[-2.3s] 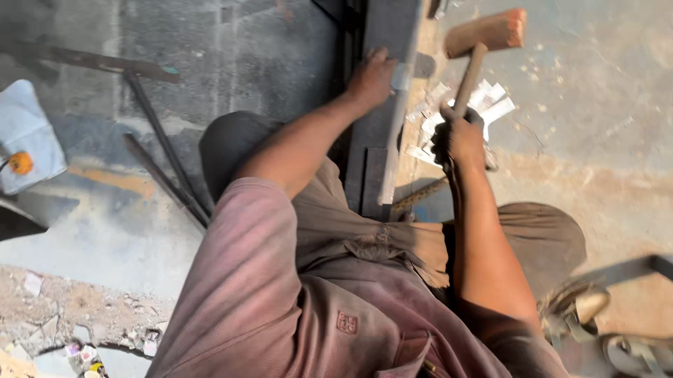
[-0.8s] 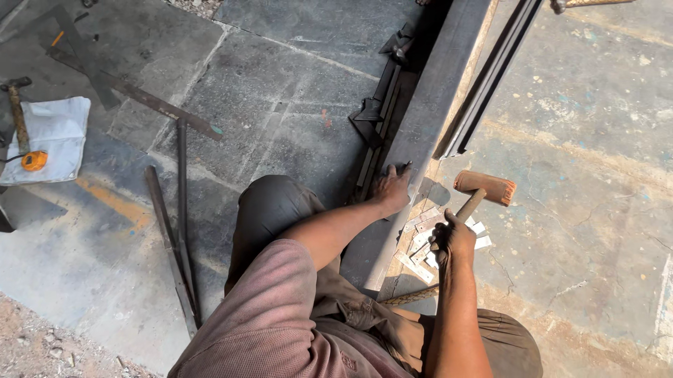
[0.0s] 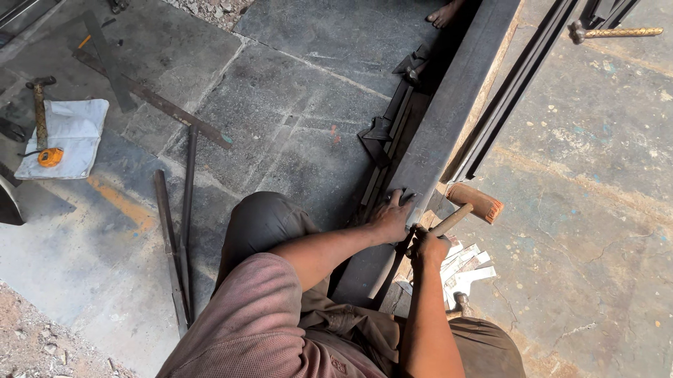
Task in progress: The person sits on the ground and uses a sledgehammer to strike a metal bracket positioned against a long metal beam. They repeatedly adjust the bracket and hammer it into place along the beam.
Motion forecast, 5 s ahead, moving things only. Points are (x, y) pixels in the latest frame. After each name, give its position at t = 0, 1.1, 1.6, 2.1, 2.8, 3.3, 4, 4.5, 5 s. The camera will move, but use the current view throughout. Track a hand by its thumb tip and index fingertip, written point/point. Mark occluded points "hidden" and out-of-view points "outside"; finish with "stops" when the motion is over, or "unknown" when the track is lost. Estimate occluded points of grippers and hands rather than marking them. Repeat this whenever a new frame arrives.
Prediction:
wooden mallet: (470, 206) (467, 207) (458, 214) (467, 216) (466, 213) (453, 215) (455, 215) stops
dark flat metal bracket: (406, 203) (409, 202) (412, 200) (419, 200) (417, 193) (415, 193) (416, 191) stops
left hand: (408, 232)/(411, 195) (425, 227)/(417, 198) (422, 231)/(421, 198) (424, 229)/(425, 197) (417, 226)/(427, 199) (412, 224)/(424, 200) (413, 222)/(424, 195) stops
right hand: (419, 227)/(417, 232) (428, 223)/(423, 227) (427, 225)/(427, 227) (429, 224)/(430, 228) (432, 221)/(425, 225) (422, 223)/(418, 224) (422, 220)/(417, 223) stops

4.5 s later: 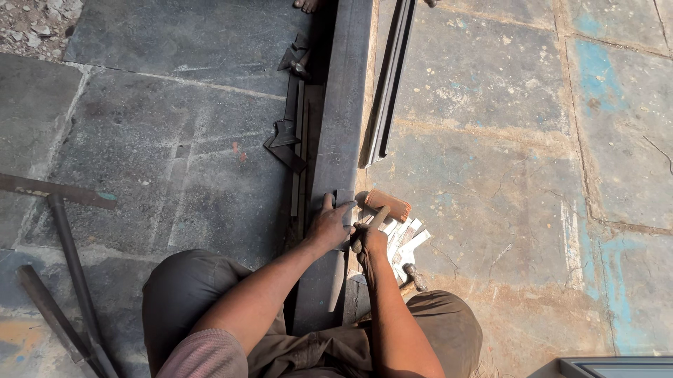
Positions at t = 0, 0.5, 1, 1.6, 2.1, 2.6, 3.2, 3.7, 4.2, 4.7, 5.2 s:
left hand: (353, 233)/(354, 203) (354, 231)/(354, 202) (343, 231)/(353, 202) (344, 228)/(355, 204) (335, 227)/(346, 198) (340, 248)/(348, 199) stops

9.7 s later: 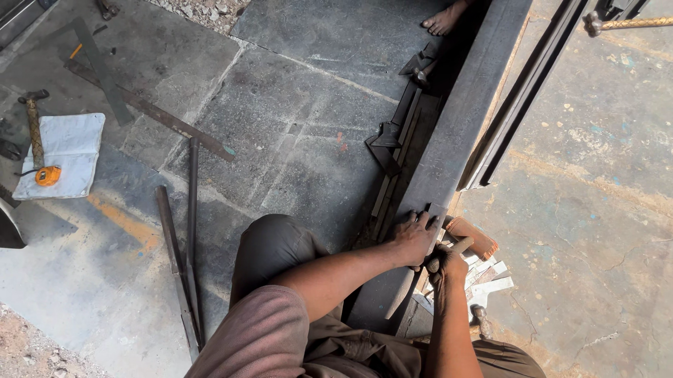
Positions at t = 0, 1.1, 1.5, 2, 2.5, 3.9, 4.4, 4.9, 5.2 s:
right hand: (440, 246)/(438, 248) (465, 241)/(436, 248) (460, 242)/(435, 248) (440, 248)/(437, 249) (439, 249)/(436, 249) (446, 244)/(437, 249) (439, 247)/(436, 250) (447, 244)/(433, 251) (448, 243)/(433, 248)

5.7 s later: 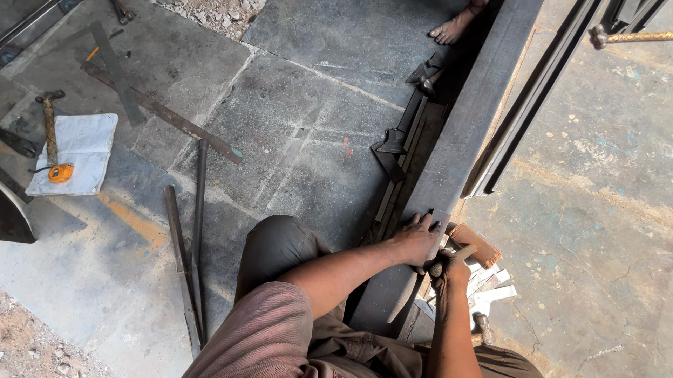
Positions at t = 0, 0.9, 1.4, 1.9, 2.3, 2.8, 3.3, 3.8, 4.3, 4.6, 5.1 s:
wooden mallet: (473, 247) (481, 245) (481, 249) (481, 245) (481, 246) (477, 247) (478, 247) (478, 245) (477, 244) (478, 242) (460, 265)
dark flat metal bracket: (440, 218) (444, 218) (445, 221) (445, 217) (445, 218) (441, 218) (443, 218) (443, 216) (442, 216) (441, 214) (415, 254)
left hand: (427, 267)/(439, 222) (436, 270)/(443, 224) (434, 260)/(444, 221) (436, 258)/(447, 220) (435, 260)/(446, 222) (427, 255)/(443, 224) (427, 253)/(442, 223) (426, 257)/(443, 221) (428, 251)/(443, 217) (426, 249)/(445, 215) (443, 251)/(435, 198)
right hand: (461, 246)/(438, 252) (459, 244)/(448, 251) (455, 247)/(443, 252) (456, 247)/(445, 250) (452, 248)/(448, 251) (472, 245)/(440, 251) (453, 245)/(441, 249) (450, 245)/(441, 248) (449, 242)/(442, 245) (447, 243)/(441, 244) (450, 258)/(442, 258)

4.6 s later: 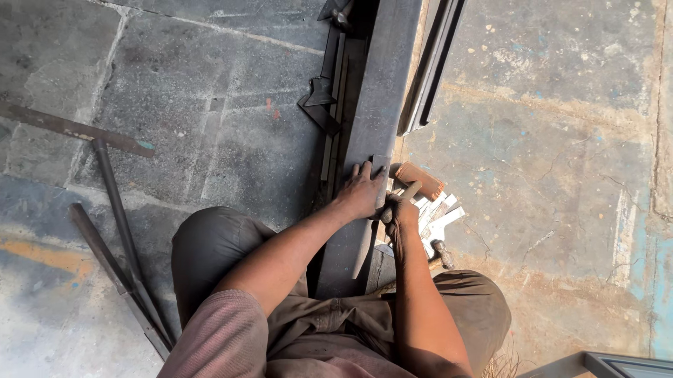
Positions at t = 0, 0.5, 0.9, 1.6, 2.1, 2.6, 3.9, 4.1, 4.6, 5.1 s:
wooden mallet: (419, 184) (408, 210) (408, 219) (414, 231) (459, 189) (406, 204) (412, 216) (427, 235) (407, 195) (415, 190)
dark flat metal bracket: (380, 167) (363, 212) (324, 218) (324, 218) (349, 185) (344, 189) (350, 188) (350, 193) (350, 186) (345, 193)
small shiny sheet metal strip: hidden hidden (268, 247) (268, 247) hidden hidden (359, 184) stops
left hand: (373, 205)/(383, 167) (387, 202)/(369, 153) (353, 135)/(326, 71) (272, 115)/(241, 30) (346, 177)/(340, 136) (343, 193)/(349, 166) (351, 199)/(351, 174) (352, 204)/(349, 180) (344, 208)/(359, 172) (344, 206)/(357, 172)
right hand: (392, 193)/(387, 196) (398, 206)/(391, 208) (400, 218)/(397, 218) (410, 232)/(405, 232) (401, 231)/(410, 230) (382, 236)/(383, 237) (390, 245)/(407, 237) (400, 248)/(417, 242) (374, 239)/(385, 237) (376, 239)/(383, 239)

